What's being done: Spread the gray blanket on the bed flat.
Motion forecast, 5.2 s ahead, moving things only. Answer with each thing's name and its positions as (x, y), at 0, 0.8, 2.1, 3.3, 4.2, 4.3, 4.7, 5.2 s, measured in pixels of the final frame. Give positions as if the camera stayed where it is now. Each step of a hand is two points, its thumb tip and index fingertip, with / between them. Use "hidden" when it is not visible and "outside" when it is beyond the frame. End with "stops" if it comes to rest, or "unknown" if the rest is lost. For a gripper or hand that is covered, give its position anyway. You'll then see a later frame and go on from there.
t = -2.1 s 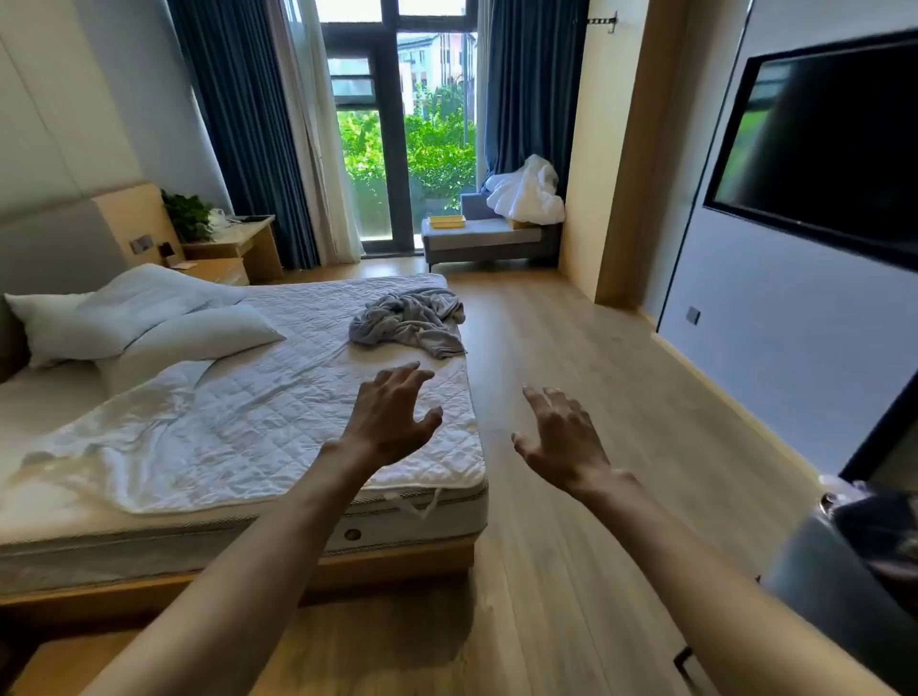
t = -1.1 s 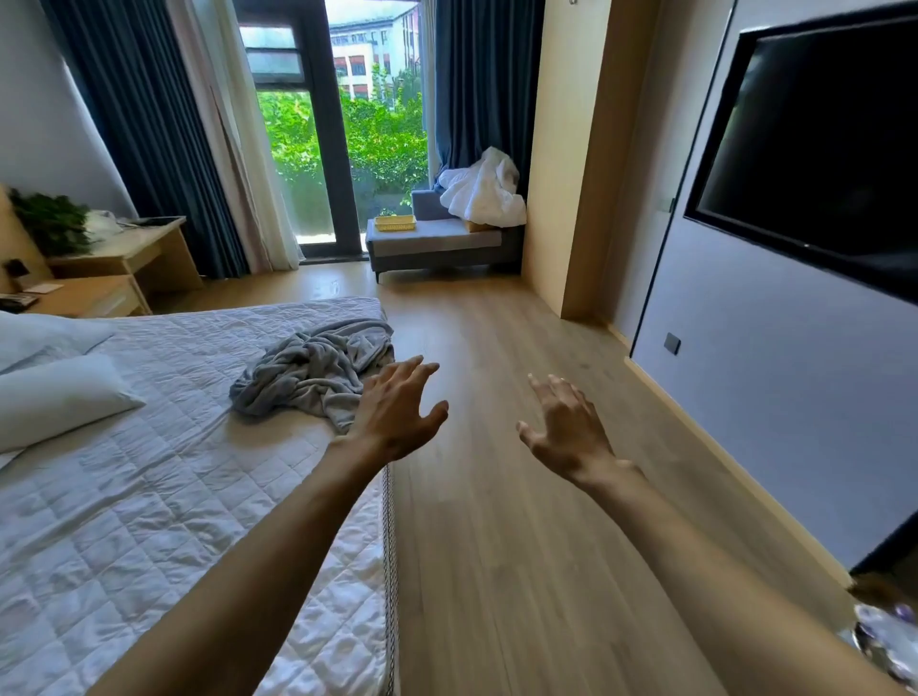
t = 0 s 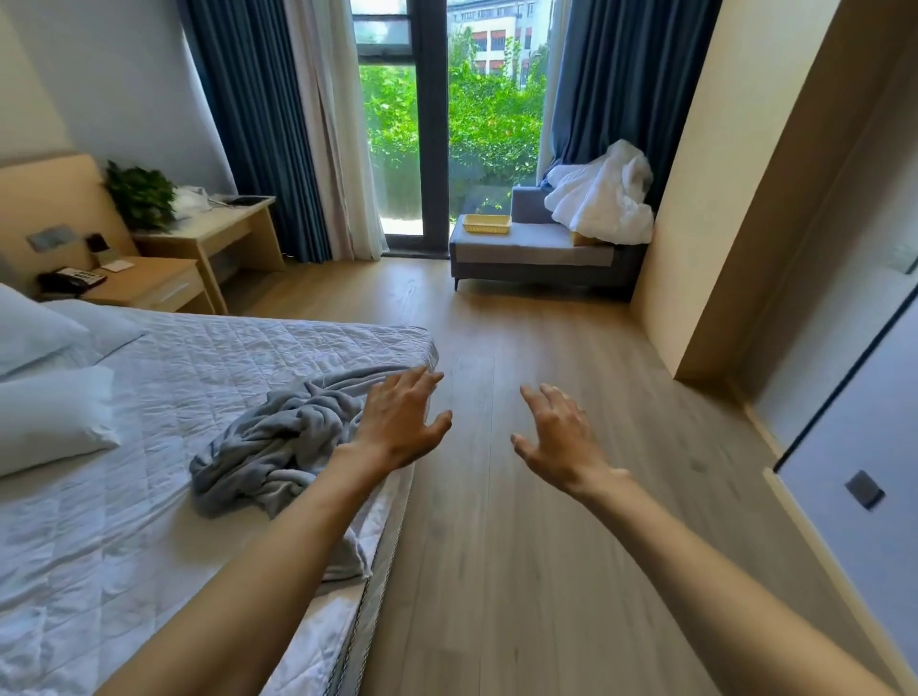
gray fleece blanket: (287, 445) (287, 445) (287, 445) (287, 445) (287, 445) (317, 431) (316, 443) (303, 447)
left hand: (452, 411)/(442, 373) (419, 304)/(402, 285) (254, 305)/(224, 307) (272, 426)/(248, 435) (302, 486)/(278, 507) (306, 490)/(287, 516) (347, 520)/(320, 535) (300, 548)/(280, 557)
right hand: (510, 434)/(524, 382) (454, 311)/(448, 283) (275, 313)/(252, 297) (284, 416)/(260, 412) (281, 461)/(261, 468) (290, 474)/(269, 486) (329, 502)/(312, 519) (290, 517)/(284, 527)

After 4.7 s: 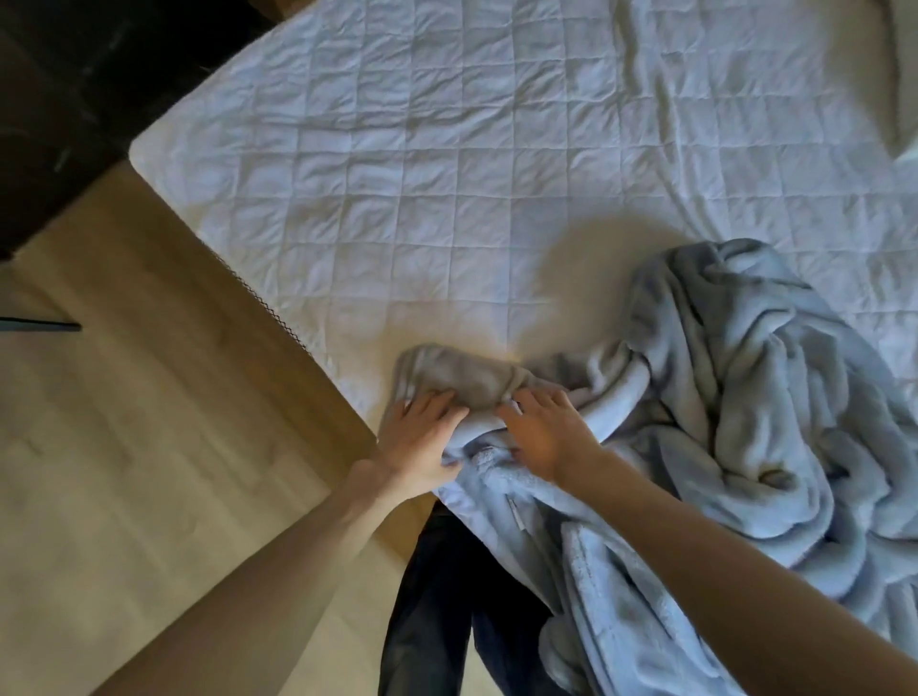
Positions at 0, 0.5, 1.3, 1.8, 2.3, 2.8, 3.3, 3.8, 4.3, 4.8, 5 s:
gray fleece blanket: (703, 481) (699, 454) (624, 391) (616, 377) (592, 378) (599, 377) (588, 366) (522, 336) (574, 339) (646, 435) (646, 435)
left hand: (460, 457)/(466, 406) (439, 364)/(448, 334) (416, 290)/(419, 251) (411, 260)/(404, 258) (391, 276)/(385, 258) (401, 276)/(389, 279) (376, 251)/(373, 256) (308, 248)/(307, 239) (369, 230)/(366, 219) (561, 314)/(564, 283) (638, 365)/(648, 323)
right hand: (514, 444)/(503, 405) (516, 370)/(507, 356) (502, 314)/(489, 288) (477, 286)/(469, 260) (422, 280)/(417, 263) (453, 272)/(446, 269) (428, 249)/(430, 250) (380, 265)/(374, 242) (406, 265)/(412, 235) (595, 342)/(606, 307) (681, 362)/(699, 335)

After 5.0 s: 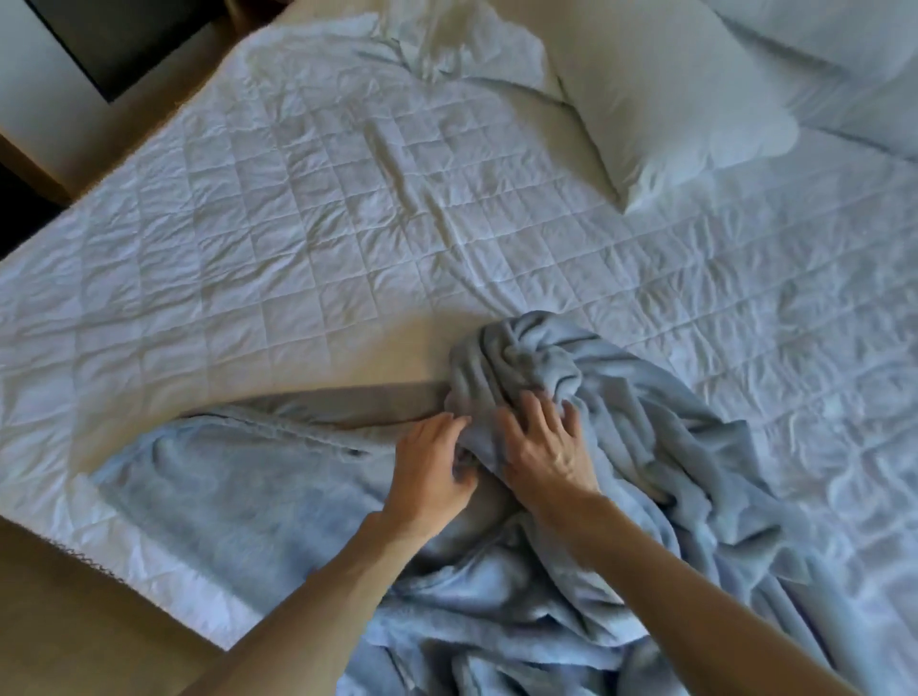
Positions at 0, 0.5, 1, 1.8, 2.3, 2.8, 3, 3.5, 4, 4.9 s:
gray fleece blanket: (531, 531) (543, 548) (597, 580) (593, 583) (564, 584) (572, 588) (569, 581) (569, 548) (559, 513) (507, 429)
left hand: (472, 471)/(467, 425) (559, 471)/(558, 405) (696, 539)/(708, 466) (620, 529)/(666, 452) (593, 569)/(639, 492) (567, 529)/(642, 460) (582, 488)/(634, 439) (628, 392)/(623, 380) (660, 360)/(651, 376) (456, 226)/(454, 219)
right hand: (509, 452)/(515, 421) (635, 489)/(634, 418) (885, 595)/(872, 548) (840, 501)/(827, 491) (750, 521)/(761, 479) (708, 552)/(721, 509) (725, 499)/(725, 479) (719, 372)/(713, 384) (646, 299)/(636, 325) (506, 291)/(521, 291)

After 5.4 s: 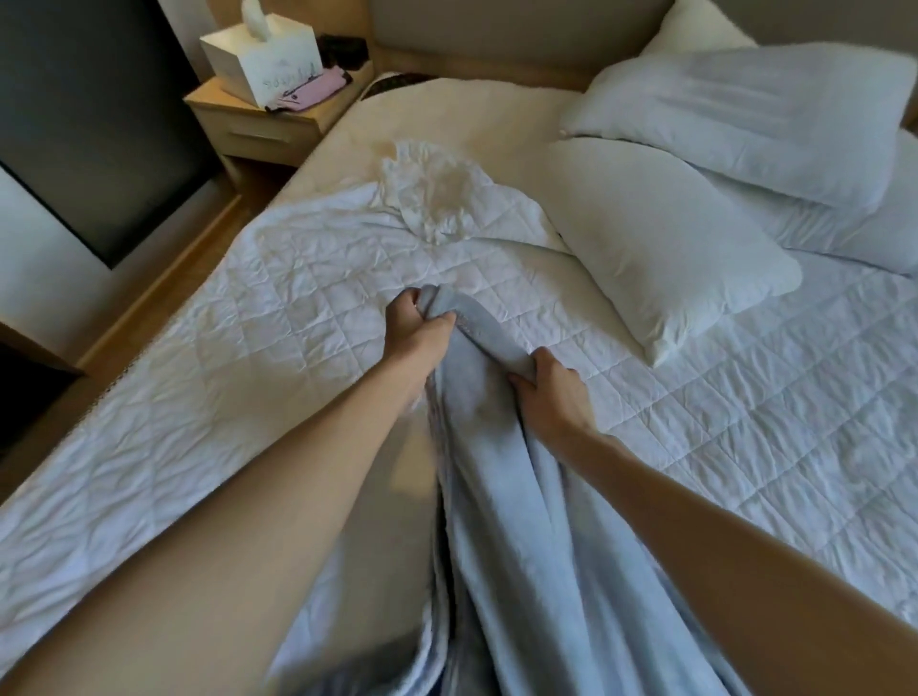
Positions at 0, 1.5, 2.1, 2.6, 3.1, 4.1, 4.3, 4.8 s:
gray fleece blanket: (524, 538) (521, 580) (526, 612) (481, 572) (461, 576) (506, 654) (506, 654) (544, 692)
left hand: (449, 310)/(436, 306) (411, 509)/(392, 476) (348, 694)/(333, 668) (278, 598)/(266, 611) (252, 649)/(224, 652) outside outside outside
right hand: (511, 367)/(531, 378) (457, 478)/(456, 441) (397, 617)/(372, 594) (327, 546)/(332, 538) (311, 614)/(291, 579) outside outside outside

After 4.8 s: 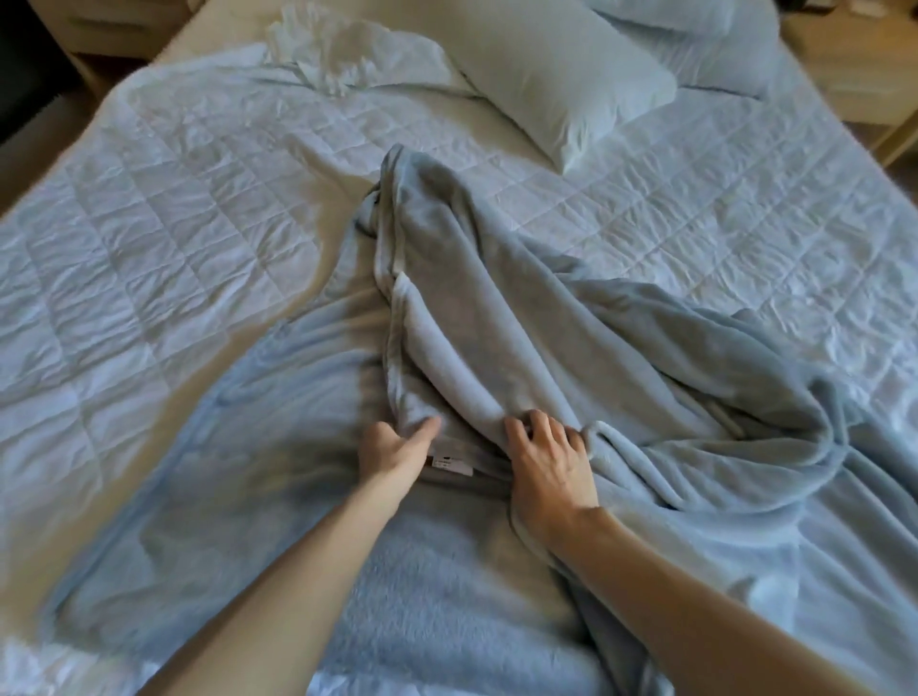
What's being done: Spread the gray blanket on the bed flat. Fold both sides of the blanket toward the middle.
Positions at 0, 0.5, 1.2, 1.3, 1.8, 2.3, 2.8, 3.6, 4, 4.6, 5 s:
gray fleece blanket: (502, 431) (484, 437) (476, 431) (486, 430) (486, 429) (478, 405) (477, 385) (442, 386) (420, 409) (461, 396) (466, 430)
left hand: (434, 413)/(398, 434) (404, 435)/(383, 433) (355, 456)/(364, 462) (351, 459)/(368, 460) (309, 459)/(320, 470) (316, 464)/(308, 477) (323, 429)/(321, 458) (137, 527)/(147, 550) (47, 602)/(54, 612) (212, 453)/(191, 452) (319, 330)/(306, 331)
right hand: (527, 489)/(514, 443) (444, 445)/(418, 390) (360, 436)/(352, 432) (381, 419)/(368, 415) (317, 448)/(305, 439) (322, 435)/(320, 427) (331, 423)/(323, 416) (158, 501)/(181, 490) (100, 548)/(77, 553) (214, 419)/(204, 397) (336, 300)/(324, 279)

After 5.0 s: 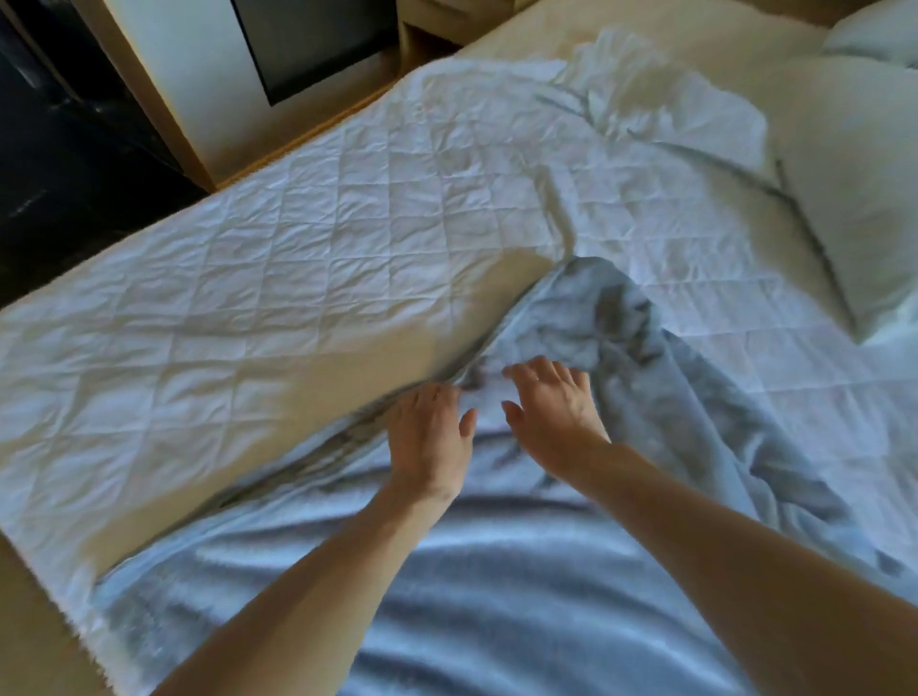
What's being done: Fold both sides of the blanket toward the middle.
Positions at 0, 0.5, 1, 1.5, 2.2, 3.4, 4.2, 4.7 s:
gray fleece blanket: (545, 531) (545, 531) (545, 531) (584, 617) (610, 649) (561, 587) (655, 614) (639, 617)
left hand: (468, 414)/(455, 406) (574, 357)/(564, 336) (741, 438)/(742, 409) outside outside outside outside outside
right hand: (503, 397)/(503, 363) (643, 349)/(646, 334) (768, 463)/(778, 445) outside outside outside outside outside

